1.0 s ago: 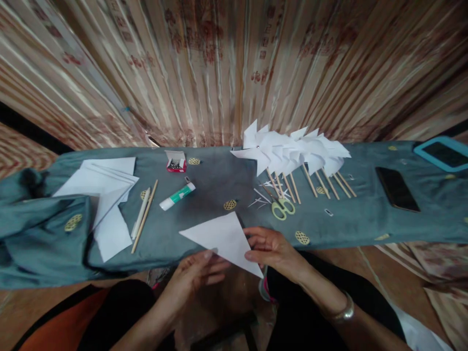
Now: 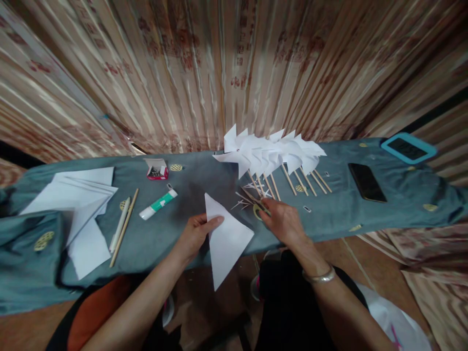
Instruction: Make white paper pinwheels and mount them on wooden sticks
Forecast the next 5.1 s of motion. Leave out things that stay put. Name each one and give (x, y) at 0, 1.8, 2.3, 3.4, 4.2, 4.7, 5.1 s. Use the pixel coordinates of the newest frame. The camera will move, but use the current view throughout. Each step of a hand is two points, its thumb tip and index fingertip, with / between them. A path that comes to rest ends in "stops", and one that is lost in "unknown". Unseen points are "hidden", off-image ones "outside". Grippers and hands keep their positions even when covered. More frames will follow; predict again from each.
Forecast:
white creased paper square: (225, 239) (232, 235) (234, 234) (235, 237) (236, 240) stops
green-handled scissors: (257, 204) hidden (255, 232) stops
left hand: (226, 219)/(226, 223) (235, 210)/(232, 214) (239, 212)/(234, 215) (238, 214)/(236, 215) (241, 215)/(238, 220) stops

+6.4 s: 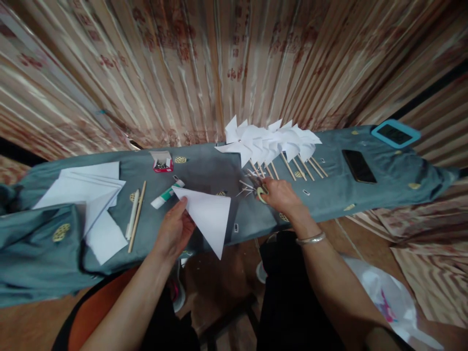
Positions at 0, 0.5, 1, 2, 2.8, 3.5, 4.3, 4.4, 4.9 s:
white creased paper square: (208, 214) (211, 220) (207, 224) (217, 222) (244, 209) (243, 210) (247, 214) (249, 214) (251, 215)
green-handled scissors: (261, 189) (258, 187) (258, 187) (249, 192) (262, 203) (260, 204) (260, 203) stops
left hand: (190, 197)/(194, 197) (188, 203)/(194, 202) (187, 203)/(193, 202) (209, 197)/(208, 197) (239, 188)/(243, 186) (240, 188)/(242, 188) (246, 192)/(248, 194) stops
right hand: (261, 194)/(263, 185) (259, 190)/(263, 186) (265, 187)/(265, 186) (248, 199)/(248, 190) (257, 213)/(253, 201) (257, 212)/(252, 202) unknown

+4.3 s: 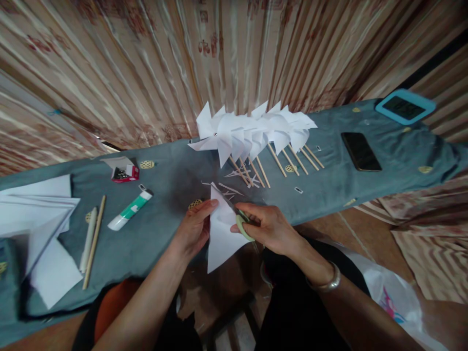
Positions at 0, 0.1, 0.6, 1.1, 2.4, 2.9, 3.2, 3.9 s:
white creased paper square: (222, 232) (224, 233) (229, 232) (190, 225) (172, 253) (180, 235) (188, 231) (180, 243)
green-handled scissors: (239, 216) (239, 215) (243, 210) (227, 215) (255, 197) stops
left hand: (221, 203)/(223, 206) (224, 205)/(226, 206) (224, 203)/(227, 204) (178, 201)/(178, 200) (150, 227)/(151, 219) (158, 248)/(163, 225) (165, 245)/(184, 233) (161, 273)/(178, 263)

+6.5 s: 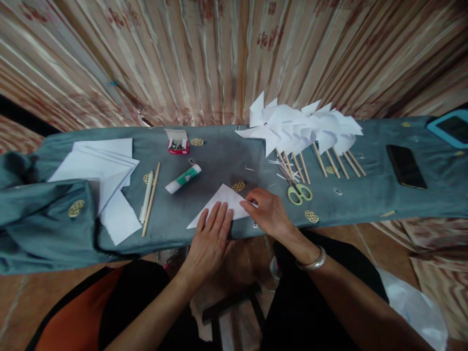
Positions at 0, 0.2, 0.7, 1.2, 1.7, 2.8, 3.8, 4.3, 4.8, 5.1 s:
white creased paper square: (222, 204) (223, 204) (223, 204) (225, 205) (224, 207) (222, 210) (239, 189) (239, 190) (244, 189) (242, 188)
left hand: (231, 237)/(232, 211) (230, 236)/(231, 211) (231, 236)/(230, 212) (229, 236)/(231, 211) (204, 246)/(209, 221) (201, 223)/(192, 200) (214, 195)/(210, 182) (216, 193)/(212, 190) (221, 192)/(216, 189) (218, 189)/(214, 185)
right hand: (243, 201)/(246, 207) (244, 201)/(247, 207) (234, 215)/(240, 196) (260, 210)/(262, 192) (263, 209)/(262, 195) (237, 204)/(234, 197) (270, 204)/(261, 203) (273, 200)/(281, 170) (248, 193)/(243, 187) (245, 191)/(242, 186)

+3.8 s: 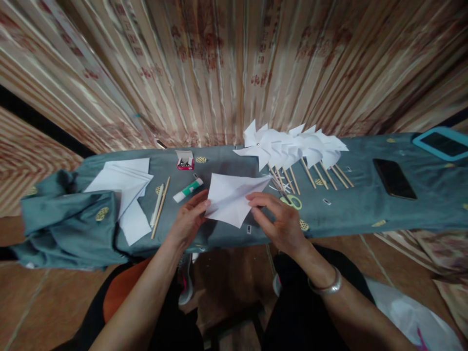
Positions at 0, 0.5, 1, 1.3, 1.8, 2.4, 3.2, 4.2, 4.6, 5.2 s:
white creased paper square: (232, 197) (233, 199) (237, 197) (235, 196) (225, 185) (228, 174) (237, 172) (225, 168) (225, 168) (227, 170)
green-handled scissors: (288, 198) (288, 198) (288, 198) (288, 198) (285, 197) (290, 200) (298, 184) (267, 222) (258, 223) (255, 220)
left hand: (212, 202)/(210, 192) (214, 201)/(211, 198) (217, 199)/(214, 198) (215, 197)/(213, 194) (207, 188)/(204, 185) (211, 178)/(206, 176) (223, 175)/(217, 173) (210, 175)/(206, 174) (211, 177)/(207, 176) (212, 179)/(209, 178)
right hand: (255, 208)/(247, 207) (258, 205)/(263, 181) (239, 200)/(237, 196) (237, 199)/(236, 196) (286, 200)/(288, 199) (295, 207)/(294, 201) (298, 188)/(296, 183) (265, 232)/(255, 226) (252, 232)/(245, 228) (250, 229)/(244, 225)

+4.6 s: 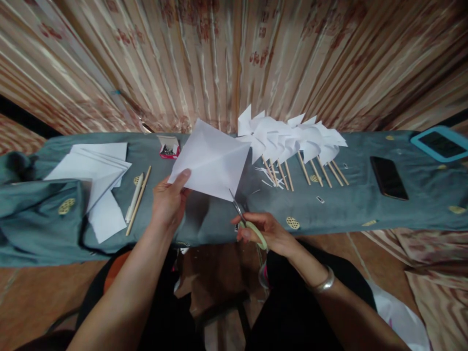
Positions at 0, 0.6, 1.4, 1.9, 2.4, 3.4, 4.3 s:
white creased paper square: (211, 160) (214, 162) (213, 162) (213, 163) (218, 165) (223, 169) (224, 170)
left hand: (193, 169)/(189, 168) (195, 172)/(192, 170) (195, 171)/(192, 169) (195, 171)/(192, 169) (200, 173)/(196, 170) (204, 175)/(200, 173) (205, 176)/(200, 174)
right hand: (238, 233)/(232, 227) (236, 230)/(230, 224) (234, 231)/(231, 224) (232, 232)/(232, 223) (233, 230)/(233, 221) stops

